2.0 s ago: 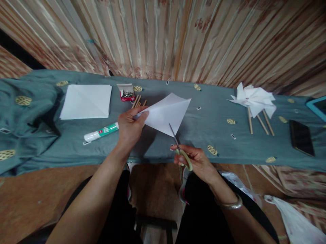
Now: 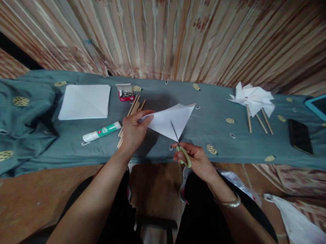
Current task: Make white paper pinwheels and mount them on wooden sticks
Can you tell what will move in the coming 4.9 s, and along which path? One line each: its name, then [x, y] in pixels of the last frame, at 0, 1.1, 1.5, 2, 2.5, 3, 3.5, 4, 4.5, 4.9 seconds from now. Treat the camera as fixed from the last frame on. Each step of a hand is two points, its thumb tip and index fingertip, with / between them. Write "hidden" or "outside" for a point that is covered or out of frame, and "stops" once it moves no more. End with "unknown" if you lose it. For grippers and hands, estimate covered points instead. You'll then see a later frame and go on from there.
creased white paper square: [172, 120] [174, 121] [175, 122] [174, 124] [175, 125] [175, 123] [175, 124] [166, 117] [179, 143] [191, 120]
green-handled scissors: [180, 145] [181, 144] [181, 144] [181, 144] [181, 144] [181, 145] [181, 145] [213, 156] [204, 134] [214, 120]
left hand: [152, 116]/[154, 112] [155, 118]/[156, 115] [156, 119]/[158, 116] [156, 119]/[158, 116] [156, 120]/[159, 116] [157, 119]/[157, 116] [156, 120]/[158, 116] [148, 118]/[149, 115] [165, 136]/[168, 127] [183, 143]/[162, 113]
right hand: [175, 154]/[172, 148] [176, 151]/[173, 148] [177, 150]/[175, 150] [177, 150]/[176, 149] [176, 150]/[176, 150] [177, 151]/[175, 150] [175, 151]/[174, 151] [217, 165]/[198, 151] [192, 140]/[197, 129] [197, 122]/[204, 120]

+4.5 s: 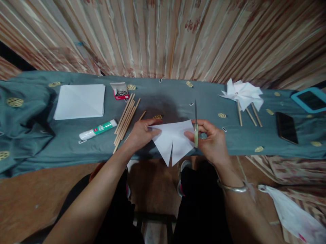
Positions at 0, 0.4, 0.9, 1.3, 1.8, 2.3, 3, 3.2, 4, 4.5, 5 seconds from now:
creased white paper square: [173, 138] [183, 115] [164, 116] [159, 112] [147, 98] [147, 98] [152, 98] stops
green-handled scissors: [196, 127] [204, 114] [188, 117] [185, 119] [170, 146] [169, 150] [167, 143] stops
left hand: [160, 131]/[163, 123] [176, 136]/[156, 110] [166, 130]/[165, 126] [156, 118]/[153, 115] [146, 110]/[142, 109] [147, 110]/[140, 106] [154, 112]/[145, 103] [156, 113]/[145, 104] [156, 114]/[146, 108] stops
right hand: [185, 134]/[190, 123] [189, 116]/[196, 114] [174, 123]/[180, 119] [171, 125]/[176, 122] [161, 159]/[165, 153] [159, 160]/[164, 154] [161, 151]/[162, 153] [161, 150]/[163, 153] [161, 150]/[162, 152] [161, 150]/[162, 151] [159, 152]/[162, 150]

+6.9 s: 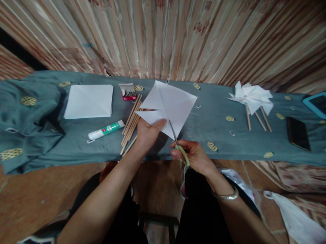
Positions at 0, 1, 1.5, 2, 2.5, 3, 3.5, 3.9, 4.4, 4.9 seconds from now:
creased white paper square: [167, 107] [170, 109] [172, 110] [173, 111] [172, 111] [166, 109] [175, 122] [179, 126] [181, 130] [190, 115]
green-handled scissors: [177, 143] [179, 142] [179, 142] [179, 142] [180, 141] [182, 149] [216, 126] [211, 123] [208, 124] [219, 120]
left hand: [167, 120]/[160, 114] [168, 123]/[163, 118] [170, 124]/[165, 120] [171, 125]/[166, 120] [171, 125]/[165, 119] [162, 118]/[156, 108] [167, 127]/[165, 116] [172, 135]/[171, 125] [173, 131]/[172, 120] [178, 126]/[179, 126]
right hand: [169, 155]/[171, 150] [169, 152]/[172, 149] [169, 151]/[172, 147] [170, 150]/[173, 149] [170, 150]/[173, 149] [177, 162]/[177, 157] [208, 126]/[203, 127] [209, 121]/[199, 126] [195, 126]/[196, 125] [205, 120]/[207, 119]

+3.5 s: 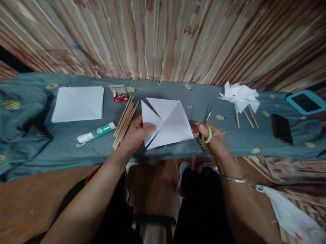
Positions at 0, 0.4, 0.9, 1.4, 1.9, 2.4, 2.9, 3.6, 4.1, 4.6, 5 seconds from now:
creased white paper square: [166, 123] [170, 126] [172, 130] [180, 116] [149, 104] [149, 101] [152, 103] [151, 105] [151, 105] [151, 105] [158, 109]
green-handled scissors: [205, 125] [200, 123] [198, 123] [208, 119] [186, 130] [171, 145] stops
left hand: [158, 128]/[156, 117] [163, 135]/[163, 125] [163, 132]/[163, 120] [168, 126]/[170, 126] [142, 107]/[142, 106] [142, 105]/[144, 105] [144, 107]/[146, 106] [141, 110]/[143, 103] [140, 110]/[143, 103] [141, 110]/[144, 103] [148, 112]/[149, 106]
right hand: [197, 125]/[194, 127] [197, 121]/[190, 126] [185, 126]/[187, 125] [194, 119]/[197, 119] [184, 129]/[175, 133] [166, 153]/[163, 153] [167, 150]/[164, 152] [165, 154]/[164, 152] [164, 157]/[164, 151] [164, 155]/[165, 150] [164, 154]/[165, 150]

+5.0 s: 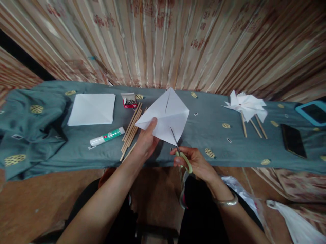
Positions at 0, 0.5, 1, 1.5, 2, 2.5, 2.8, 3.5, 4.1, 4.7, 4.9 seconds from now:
creased white paper square: [166, 117] [165, 117] [165, 118] [168, 121] [169, 124] [169, 122] [169, 123] [170, 123] [170, 121] [170, 124] [170, 124]
left hand: [156, 119]/[158, 113] [157, 119]/[156, 113] [158, 119]/[159, 115] [160, 121]/[162, 116] [161, 122]/[164, 118] stops
right hand: [172, 161]/[172, 156] [171, 160]/[171, 156] [170, 159]/[171, 156] [171, 158]/[172, 154] [170, 157]/[172, 155] [170, 156]/[171, 153] stops

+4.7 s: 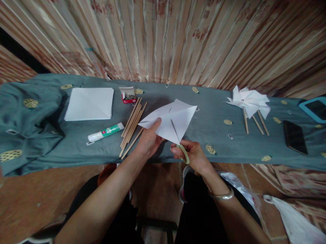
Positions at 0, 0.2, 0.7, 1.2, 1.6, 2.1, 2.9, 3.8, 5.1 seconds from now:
creased white paper square: [171, 119] [171, 119] [164, 115] [163, 120] [167, 129] [171, 132] [186, 115] [170, 113] [158, 99]
green-handled scissors: [180, 143] [180, 143] [179, 147] [185, 145] [207, 132] [200, 132] [205, 126] [188, 131] [171, 145]
left hand: [162, 119]/[163, 114] [162, 119]/[163, 114] [156, 116]/[156, 110] [155, 116]/[159, 112] [161, 121]/[163, 120] [167, 123]/[165, 123] [169, 122]/[170, 117] [170, 124]/[165, 122] [159, 113]/[156, 115]
right hand: [170, 149]/[172, 149] [170, 149]/[172, 149] [171, 155]/[172, 155] [187, 152]/[177, 154] [194, 136]/[198, 130] [191, 137]/[198, 125] [194, 131]/[198, 125] [175, 136]/[179, 137] [164, 149]/[162, 154]

